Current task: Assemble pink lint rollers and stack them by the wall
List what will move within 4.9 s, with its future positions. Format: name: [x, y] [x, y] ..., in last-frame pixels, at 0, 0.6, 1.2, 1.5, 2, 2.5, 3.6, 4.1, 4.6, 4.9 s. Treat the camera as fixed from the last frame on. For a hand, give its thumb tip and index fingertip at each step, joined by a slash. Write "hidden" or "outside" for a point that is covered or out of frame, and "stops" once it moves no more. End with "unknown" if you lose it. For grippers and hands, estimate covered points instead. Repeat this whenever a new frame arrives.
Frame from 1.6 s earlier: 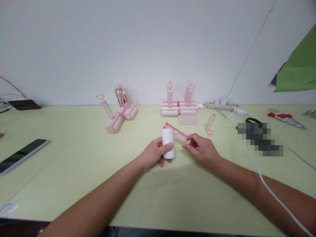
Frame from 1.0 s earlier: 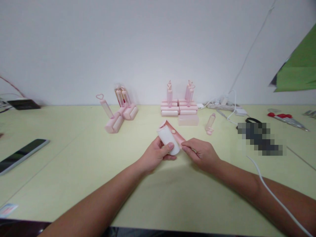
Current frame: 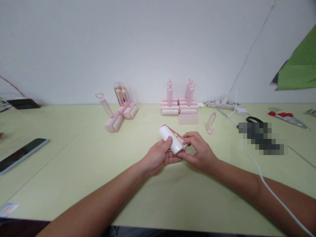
white adhesive roll: [171, 140] [173, 141] [171, 141] [169, 138] [174, 142] [175, 143] [175, 145] [169, 142] [163, 146] [161, 143]
pink roller head frame: [178, 136] [180, 139] [178, 139] [177, 139] [182, 140] [183, 140] [184, 141] [176, 138] [172, 146] [169, 144]
clear handle with pink heart loop: [211, 121] [211, 121] [211, 121] [211, 121] [211, 121] [211, 121] [211, 121] [210, 123] [199, 132] [191, 139]
left hand: [173, 137]/[179, 141] [175, 138]/[180, 140] [174, 137]/[178, 141] [169, 134]/[177, 138] [175, 140]/[178, 149] [177, 140]/[178, 146] [181, 150]/[177, 142] [170, 143]/[170, 140] [173, 142]/[170, 139] [170, 138]/[169, 138]
right hand: [180, 153]/[183, 146] [180, 155]/[186, 154] [177, 156]/[181, 154] [179, 157]/[182, 144] [181, 148]/[176, 143] [181, 149]/[176, 144] [182, 154]/[180, 139] [211, 119]/[222, 109] unknown

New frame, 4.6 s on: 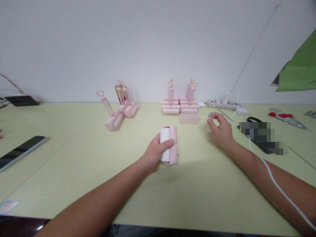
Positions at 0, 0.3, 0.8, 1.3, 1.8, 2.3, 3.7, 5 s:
white adhesive roll: [165, 145] [163, 142] [164, 144] [165, 145] [167, 147] [167, 144] [159, 141] [159, 140]
pink roller head frame: [173, 145] [171, 143] [172, 145] [173, 145] [174, 149] [174, 146] [168, 141] [168, 141]
clear handle with pink heart loop: [201, 131] [193, 138] [188, 144] [187, 146] [184, 148] [190, 144] [187, 138] [186, 139]
left hand: [175, 140]/[171, 138] [172, 137]/[170, 137] [173, 138]/[171, 138] [175, 140]/[172, 137] [177, 143]/[173, 138] [176, 139]/[171, 135] [172, 137]/[166, 135] [173, 136]/[165, 133]

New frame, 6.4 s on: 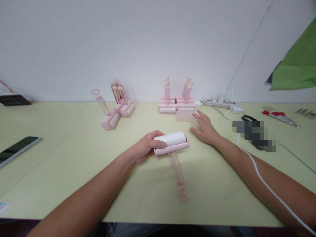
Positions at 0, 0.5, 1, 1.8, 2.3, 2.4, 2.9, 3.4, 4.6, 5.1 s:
white adhesive roll: [171, 139] [166, 131] [168, 134] [166, 137] [166, 136] [166, 136] [166, 138] [171, 132] [148, 110] [152, 101]
pink roller head frame: [173, 149] [168, 139] [168, 143] [163, 144] [163, 144] [162, 144] [162, 145] [169, 136] [148, 106] [151, 97]
clear handle with pink heart loop: [179, 174] [166, 162] [158, 165] [146, 160] [146, 160] [145, 162] [145, 162] [162, 146] [143, 95] [148, 87]
translucent pink roller cover: [185, 117] [185, 117] [185, 119] [168, 130] [166, 133] [166, 134] [166, 136] [172, 130] [148, 111] [152, 102]
left hand: [167, 147]/[167, 138] [161, 130]/[164, 131] [164, 133]/[164, 132] [165, 135]/[156, 128] [164, 133]/[154, 129] [163, 131]/[153, 130] [152, 123]/[154, 131] [164, 142]/[160, 119] [147, 109]/[142, 107] [151, 100]/[147, 98]
right hand: [193, 127]/[194, 115] [191, 128]/[193, 114] [189, 120]/[189, 118] [175, 133]/[171, 124] [170, 141]/[165, 128] [170, 143]/[164, 130] [168, 147]/[161, 134] [178, 132]/[170, 137] [177, 127]/[173, 127] [173, 129]/[170, 129]

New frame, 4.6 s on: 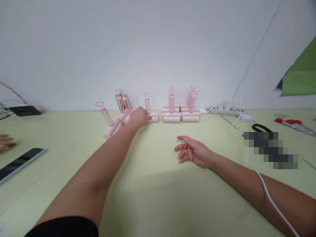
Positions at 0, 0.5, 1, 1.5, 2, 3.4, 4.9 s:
white adhesive roll: [153, 119] [156, 109] stops
pink roller head frame: [152, 115] [156, 105] stops
clear handle with pink heart loop: [148, 104] [153, 95] stops
translucent pink roller cover: [153, 120] [156, 110] stops
pink roller frame with heart handle: [128, 109] [128, 109] [128, 109] [128, 110] [145, 111] [162, 145] [164, 148]
translucent pink roller cover: [135, 120] [135, 120] [134, 119] [134, 119] [156, 123] [189, 141] [199, 132]
white adhesive roll: [134, 119] [134, 119] [134, 118] [133, 118] [155, 122] [170, 144] [173, 146]
left hand: [151, 117]/[147, 115] [156, 108]/[152, 106] [149, 101]/[146, 102] [131, 102]/[126, 98] [136, 93]/[134, 98] [160, 148]/[161, 143] [162, 151]/[163, 146]
right hand: [183, 139]/[179, 138] [179, 141]/[176, 140] [178, 142]/[175, 142] [177, 144]/[174, 143] [179, 141]/[176, 138] [188, 133]/[186, 131] [185, 140]/[181, 135]

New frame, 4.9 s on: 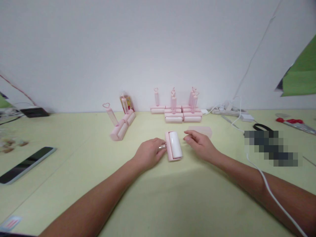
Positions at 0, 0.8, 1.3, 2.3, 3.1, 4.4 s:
pink roller frame with heart handle: [167, 146] [173, 146] [178, 153] [164, 180] stops
white adhesive roll: [175, 145] [185, 152] [188, 159] [190, 144] [189, 143] [209, 144]
round pink end cap: hidden hidden hidden [189, 132] [179, 141] hidden
left hand: [165, 150]/[166, 145] [179, 151]/[177, 142] [185, 154]/[180, 152] [182, 145]/[171, 136] [181, 142]/[181, 139] [220, 204]/[214, 194]
right hand: [187, 138]/[184, 134] [179, 159]/[175, 143] [181, 167]/[177, 155] [190, 143]/[186, 138] [185, 149]/[181, 140] [205, 142]/[204, 139]

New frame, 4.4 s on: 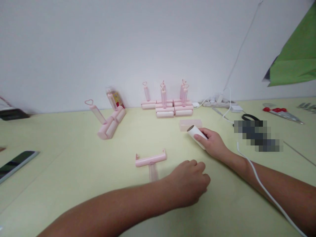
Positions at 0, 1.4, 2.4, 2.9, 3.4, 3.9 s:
white adhesive roll: [198, 137] [185, 131] [186, 130] [184, 129] [177, 121] [205, 121]
left hand: [207, 194]/[202, 186] [181, 122]/[179, 123] [182, 122]/[179, 120] [180, 122]/[178, 121] [172, 115]/[170, 114] [197, 134]/[189, 123]
right hand: [194, 136]/[193, 133] [196, 139]/[189, 131] [197, 136]/[191, 129] [196, 134]/[192, 128] [192, 147]/[188, 143] [202, 128]/[210, 117]

